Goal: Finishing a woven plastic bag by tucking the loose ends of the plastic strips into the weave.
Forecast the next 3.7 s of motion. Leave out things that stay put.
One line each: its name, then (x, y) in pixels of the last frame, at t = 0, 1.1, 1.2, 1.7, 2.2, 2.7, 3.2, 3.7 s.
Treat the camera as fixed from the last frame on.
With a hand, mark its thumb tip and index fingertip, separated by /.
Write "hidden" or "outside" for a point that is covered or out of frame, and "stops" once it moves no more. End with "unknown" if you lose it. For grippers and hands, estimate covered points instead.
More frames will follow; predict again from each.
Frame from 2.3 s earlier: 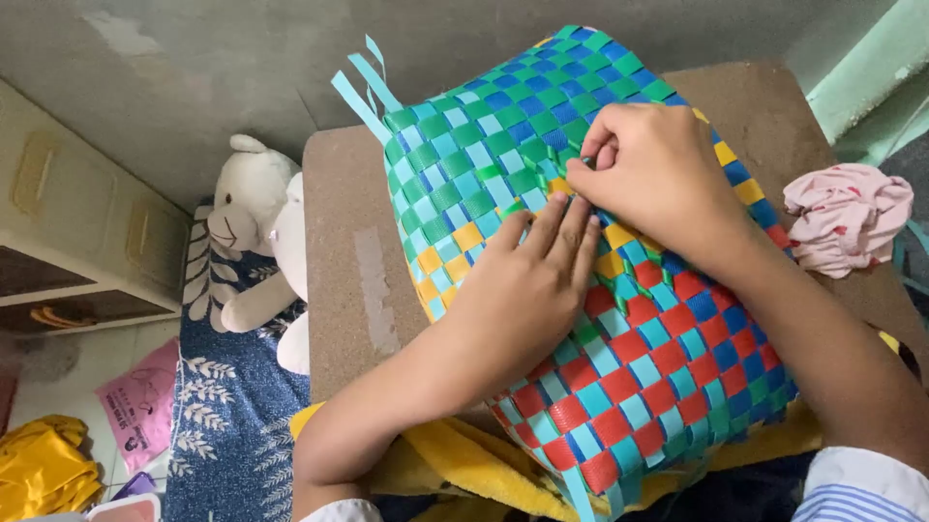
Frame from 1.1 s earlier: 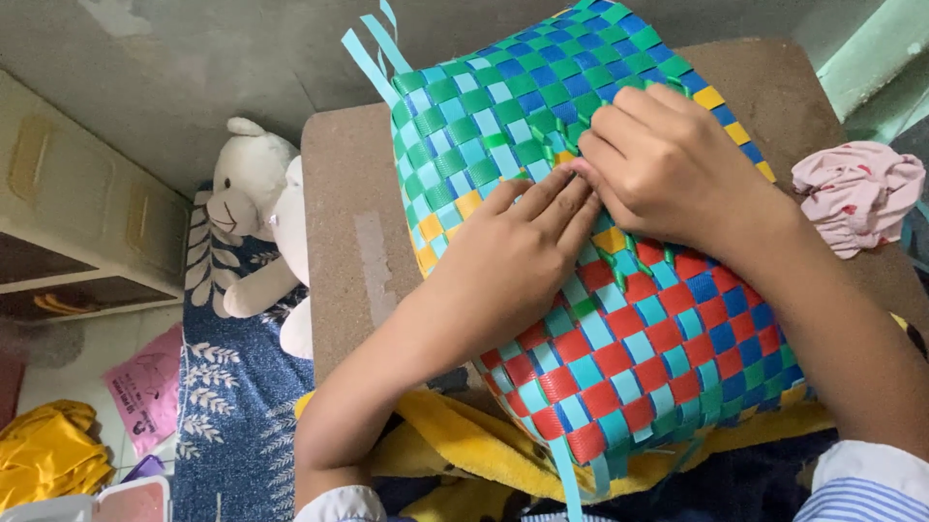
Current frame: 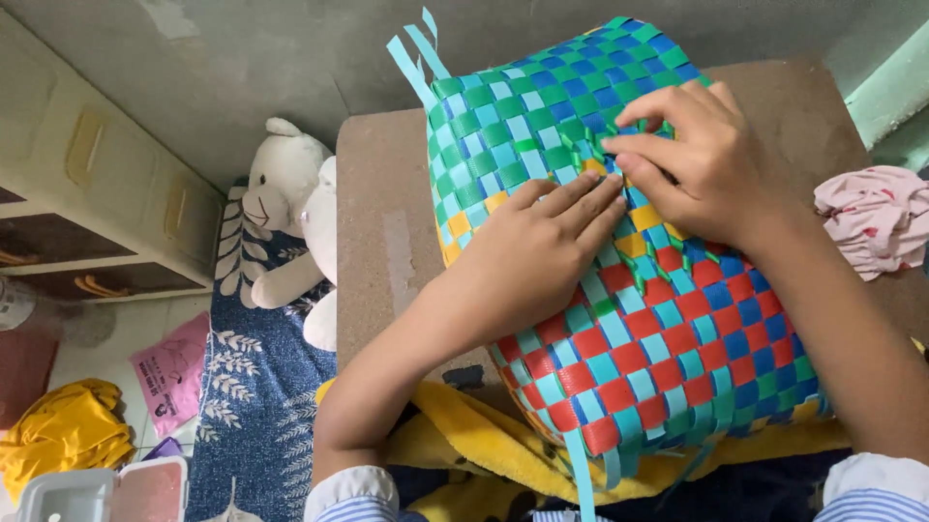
teal plastic strip: hidden (630, 163) (631, 156) (630, 137) (613, 143) (594, 135) (589, 115) (592, 96)
left hand: (590, 247)/(617, 191) (589, 249)/(617, 187) (589, 248)/(619, 187) (607, 192)/(627, 151) (580, 129)/(557, 74) (580, 165)/(559, 97) (594, 180)/(566, 105) (602, 188)/(607, 144)
right hand: (624, 152)/(613, 144) (656, 166)/(656, 174) (656, 163)/(637, 131) (635, 156)/(618, 137) (614, 162)/(615, 145) (589, 138)/(592, 130) (563, 75)/(571, 67) (572, 80)/(582, 75)

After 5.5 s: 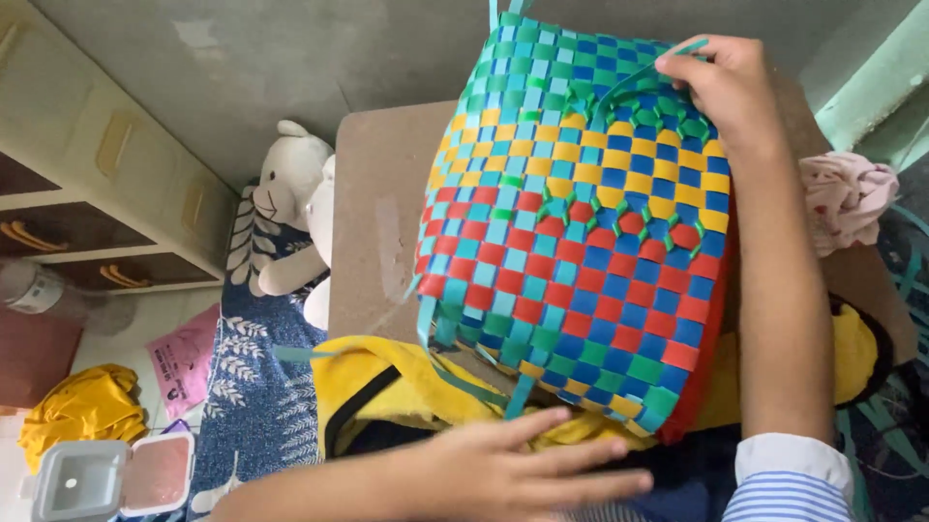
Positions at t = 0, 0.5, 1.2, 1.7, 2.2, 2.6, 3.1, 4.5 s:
multicolored woven plastic bag: (578, 218) (600, 148) (596, 157) (576, 195) (574, 197) (568, 192) (559, 185) (550, 186)
teal plastic strip: (646, 75) (662, 109) (692, 173) (692, 173) (692, 173) (692, 173) (692, 173) (707, 155)
left hand: (569, 477)/(635, 486) (433, 250)/(464, 240) (566, 160)/(579, 105) (550, 211)/(546, 150) (553, 215)/(548, 155) (551, 213)/(546, 154) (598, 190)/(612, 154) (699, 141)/(665, 188)
right hand: (666, 62)/(662, 61) (682, 137)/(678, 142) (711, 267)/(755, 207) (719, 279)/(734, 214) (745, 279)/(743, 218) (757, 278)/(753, 222) (752, 279)/(748, 223) (731, 287)/(726, 243)

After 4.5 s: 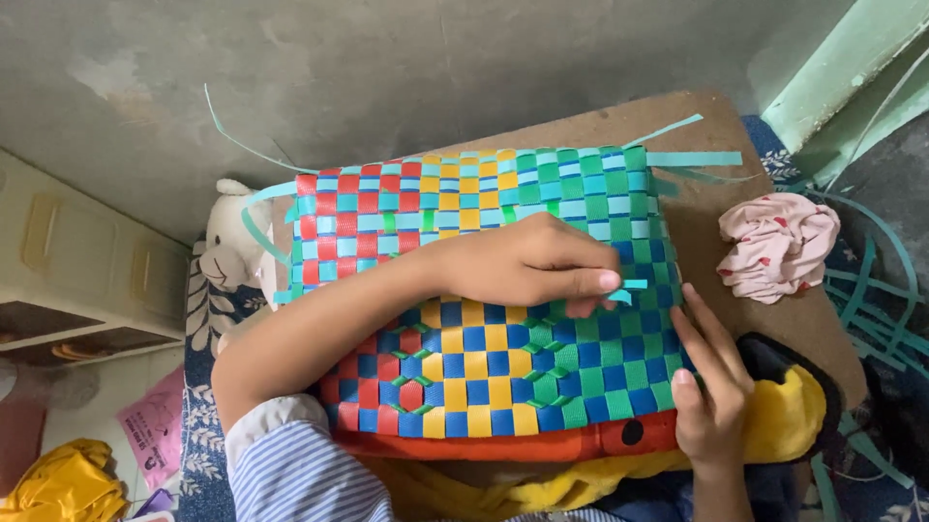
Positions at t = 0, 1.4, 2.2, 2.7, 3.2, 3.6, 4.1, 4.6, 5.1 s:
teal plastic strip: (621, 290) hidden hidden (538, 319) (569, 322) hidden hidden hidden hidden
left hand: (610, 279)/(588, 309) (552, 289)/(549, 276) (537, 360)/(512, 342) (531, 321)/(512, 324) (562, 327)/(522, 328) (541, 277)/(509, 296) (556, 298)/(538, 305) (540, 275)/(525, 289) (544, 277)/(533, 291)
right hand: (676, 371)/(670, 316) (677, 378)/(669, 317) (680, 378)/(671, 318) (681, 378)/(671, 320) (681, 383)/(672, 320) (681, 381)/(673, 319) (685, 380)/(673, 317) (689, 375)/(674, 310) (695, 374)/(675, 308)

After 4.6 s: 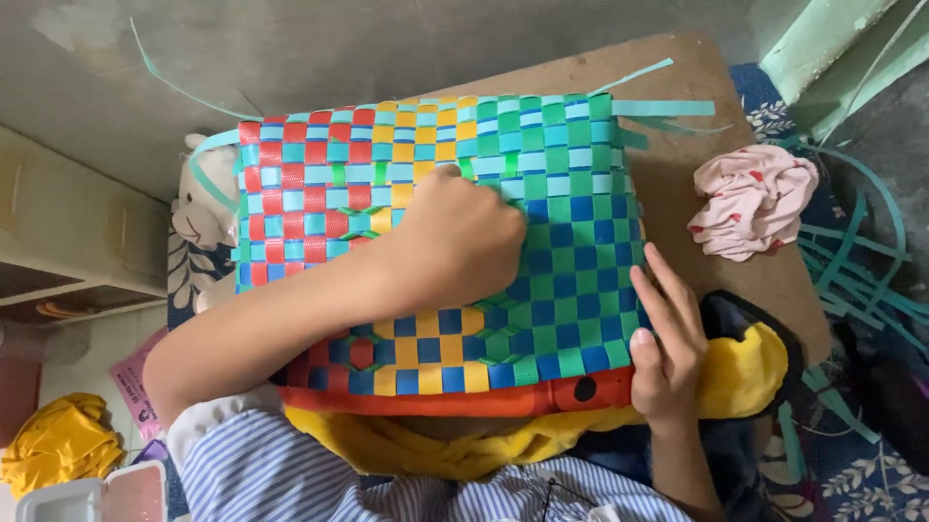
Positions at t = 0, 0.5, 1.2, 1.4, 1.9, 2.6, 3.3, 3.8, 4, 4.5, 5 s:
teal plastic strip: hidden hidden hidden hidden hidden (518, 240) (555, 234) (558, 231) (566, 232) (556, 233) (573, 238)
left hand: (495, 229)/(482, 244) (500, 231)/(491, 246) (523, 230)/(514, 238) (509, 225)/(500, 232) (516, 230)/(507, 235) (505, 235)/(509, 235) (533, 232)/(526, 227) (531, 232)/(511, 225) (546, 240)/(525, 228) (488, 248)/(502, 237) (488, 256)/(504, 237)

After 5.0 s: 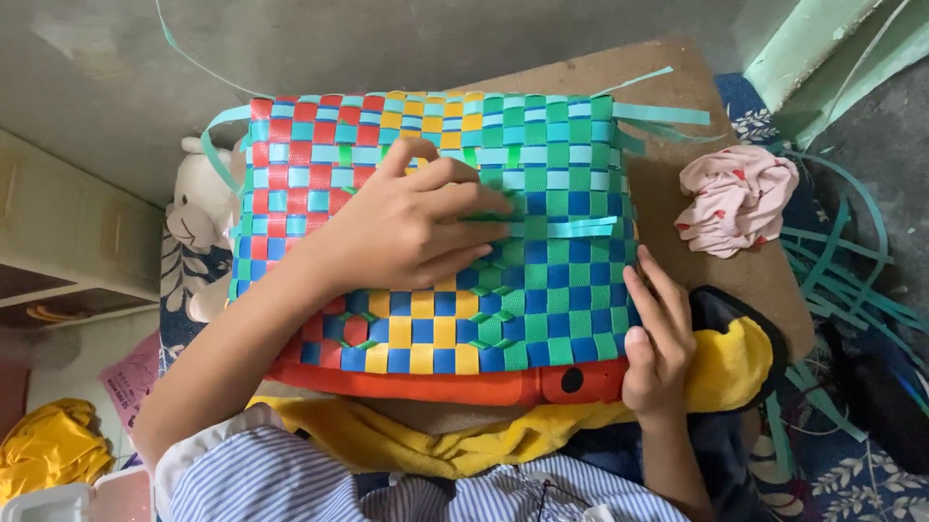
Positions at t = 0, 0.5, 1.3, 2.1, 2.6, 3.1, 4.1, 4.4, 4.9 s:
teal plastic strip: (572, 228) (561, 229) (557, 217) (567, 217) (563, 220) (603, 219) (599, 234) (585, 231) (591, 237)
left hand: (490, 245)/(505, 227) (474, 242)/(475, 234) (464, 238)/(467, 229) (466, 243)/(482, 227) (484, 238)/(499, 217) (582, 234)/(588, 203) (566, 241)/(581, 230) (570, 244)/(588, 233) (574, 230)/(556, 237)
right hand: (630, 333)/(623, 270) (630, 326)/(623, 268) (558, 198)/(587, 218) (593, 198)/(592, 232) (587, 208)/(597, 238) (622, 214)/(611, 239) (584, 330)/(580, 282) (581, 351)/(555, 318) (583, 352)/(555, 319)

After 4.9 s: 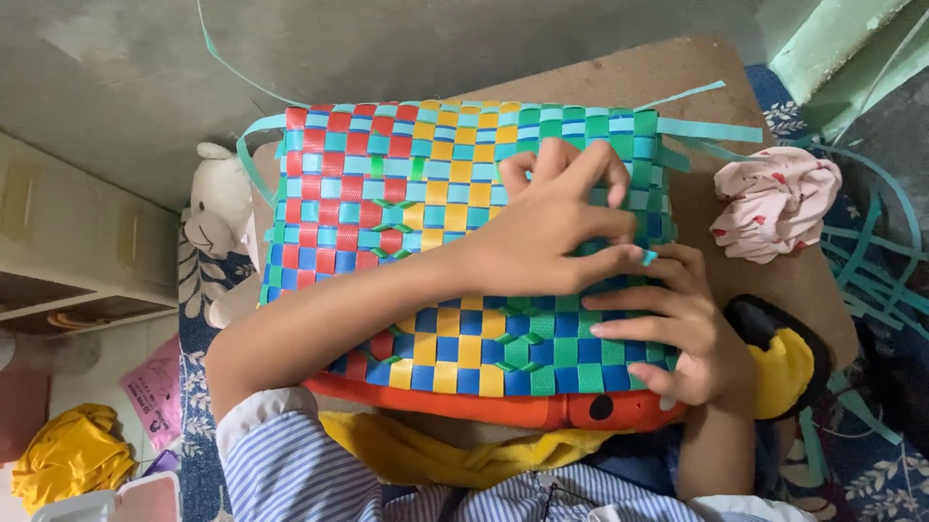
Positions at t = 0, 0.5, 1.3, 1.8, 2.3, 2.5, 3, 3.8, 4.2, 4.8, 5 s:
teal plastic strip: (646, 257) hidden hidden hidden hidden hidden hidden hidden (619, 250) (611, 236) (621, 245)
left hand: (629, 250)/(605, 255) (584, 242)/(564, 240) (594, 251)/(580, 244) (597, 253)/(583, 243) (614, 211)/(587, 217) (608, 240)/(582, 239) (593, 235)/(592, 195) (612, 242)/(589, 221) (584, 248)/(584, 207) (598, 243)/(585, 210) (615, 240)/(604, 208)
right hand: (631, 372)/(600, 337) (632, 370)/(594, 333) (635, 365)/(594, 336) (638, 365)/(595, 337) (640, 370)/(588, 335) (638, 372)/(589, 334) (633, 368)/(588, 335) (629, 362)/(595, 325) (664, 256)/(667, 248) (615, 229)/(660, 269) (619, 234)/(657, 276)

